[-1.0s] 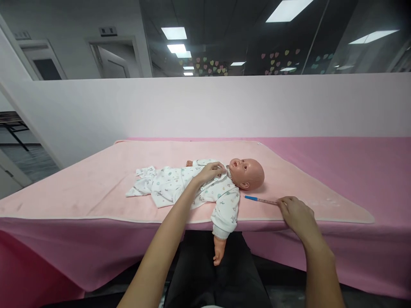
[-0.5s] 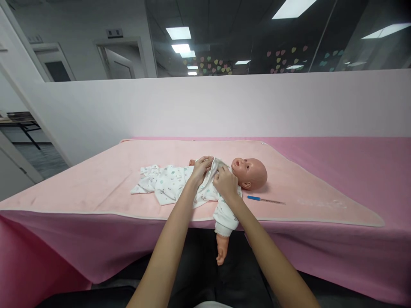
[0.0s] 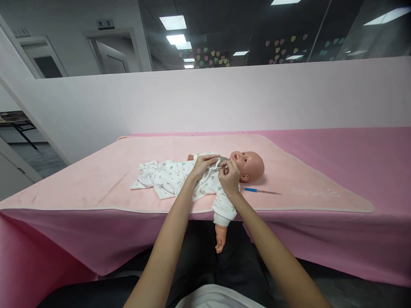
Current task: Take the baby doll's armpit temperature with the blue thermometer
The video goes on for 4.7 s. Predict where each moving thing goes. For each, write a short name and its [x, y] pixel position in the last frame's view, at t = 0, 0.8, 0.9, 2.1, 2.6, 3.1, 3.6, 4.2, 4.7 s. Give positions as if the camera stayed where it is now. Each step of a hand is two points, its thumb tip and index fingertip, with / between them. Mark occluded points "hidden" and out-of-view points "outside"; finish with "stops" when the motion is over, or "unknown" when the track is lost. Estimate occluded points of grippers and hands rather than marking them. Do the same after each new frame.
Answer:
left hand: [219, 160]/[221, 157] [221, 163]/[223, 160] [221, 162]/[223, 160] [219, 163]/[220, 161] [212, 174]/[217, 162] [201, 171]/[205, 169] [199, 172]/[204, 169] [197, 172]/[203, 167] [201, 171]/[204, 168]
right hand: [226, 169]/[220, 167] [225, 165]/[219, 161] [225, 164]/[219, 161] [223, 165]/[219, 163] [223, 164]/[221, 162] [211, 172]/[206, 169] [207, 171]/[206, 170] stops

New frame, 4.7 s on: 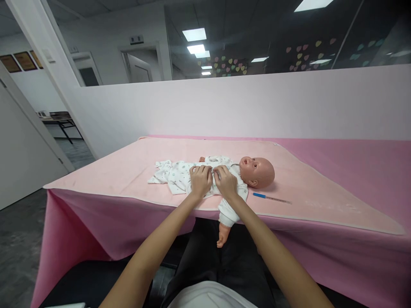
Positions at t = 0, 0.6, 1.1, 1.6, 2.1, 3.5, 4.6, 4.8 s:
left hand: [210, 171]/[214, 169] [214, 173]/[214, 171] [213, 173]/[213, 172] [213, 172]/[214, 172] [212, 172]/[214, 172] [196, 171]/[198, 168] [199, 174]/[202, 177] [203, 177]/[205, 175]
right hand: [216, 172]/[214, 171] [218, 171]/[214, 170] [220, 171]/[215, 171] [220, 171]/[215, 170] [219, 171]/[215, 170] [205, 178]/[201, 173] [206, 175]/[206, 174] [208, 175]/[206, 173]

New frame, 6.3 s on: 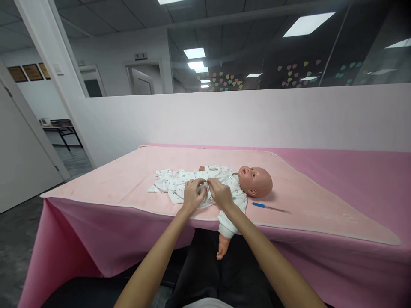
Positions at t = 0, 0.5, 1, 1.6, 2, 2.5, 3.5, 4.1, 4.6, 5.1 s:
left hand: [205, 188]/[207, 183] [204, 188]/[207, 184] [202, 187]/[207, 185] [203, 189]/[207, 186] [189, 181]/[188, 177] [206, 186]/[203, 192] [206, 187]/[208, 184] [194, 181]/[197, 179] [195, 181]/[195, 177] [187, 186]/[192, 180]
right hand: [210, 184]/[208, 183] [210, 183]/[208, 182] [210, 183]/[208, 182] [210, 183]/[209, 183] [211, 183]/[209, 182] [213, 183]/[210, 182] [220, 178]/[217, 177] [224, 177]/[222, 174] [228, 179]/[226, 175] [259, 193]/[254, 188]

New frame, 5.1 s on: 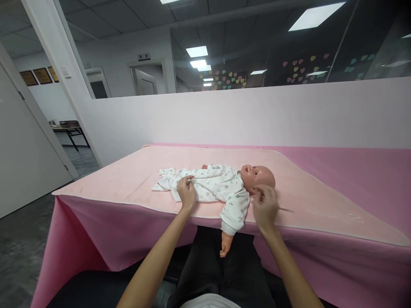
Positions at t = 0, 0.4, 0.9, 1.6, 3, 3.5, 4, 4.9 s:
blue-tipped thermometer: [275, 207] [275, 207] [275, 207] [275, 207] [275, 207] [275, 207] [275, 207] [276, 195]
left hand: [189, 184]/[194, 178] [191, 192]/[195, 194] [226, 226]/[232, 228] [220, 214]/[223, 220] [238, 249]/[237, 262] [234, 241]/[236, 251] unknown
right hand: [260, 191]/[255, 186] [291, 213]/[290, 206] [224, 252]/[215, 241] [215, 236]/[211, 242] unknown

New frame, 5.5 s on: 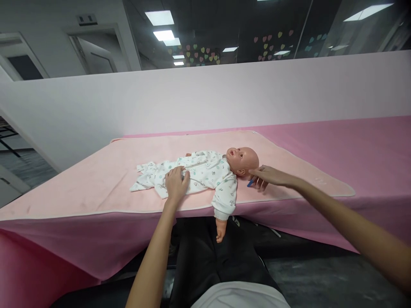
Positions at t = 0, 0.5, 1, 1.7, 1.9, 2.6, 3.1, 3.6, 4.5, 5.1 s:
blue-tipped thermometer: [256, 180] [291, 134] [264, 151] [238, 168] [238, 169] [249, 176] [289, 162] [259, 163] [262, 154] [252, 153]
right hand: [248, 167]/[251, 179] [264, 145]/[256, 158] unknown

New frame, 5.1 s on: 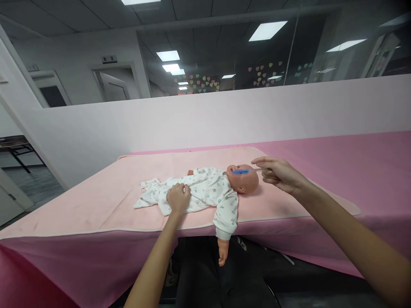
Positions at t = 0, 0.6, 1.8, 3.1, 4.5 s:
blue-tipped thermometer: [250, 170] [247, 181] [243, 175] [248, 182] [254, 200]
right hand: [257, 166]/[254, 164] [251, 168]/[249, 167] [252, 168]/[248, 165] [254, 172]/[249, 170] [267, 191]/[267, 185]

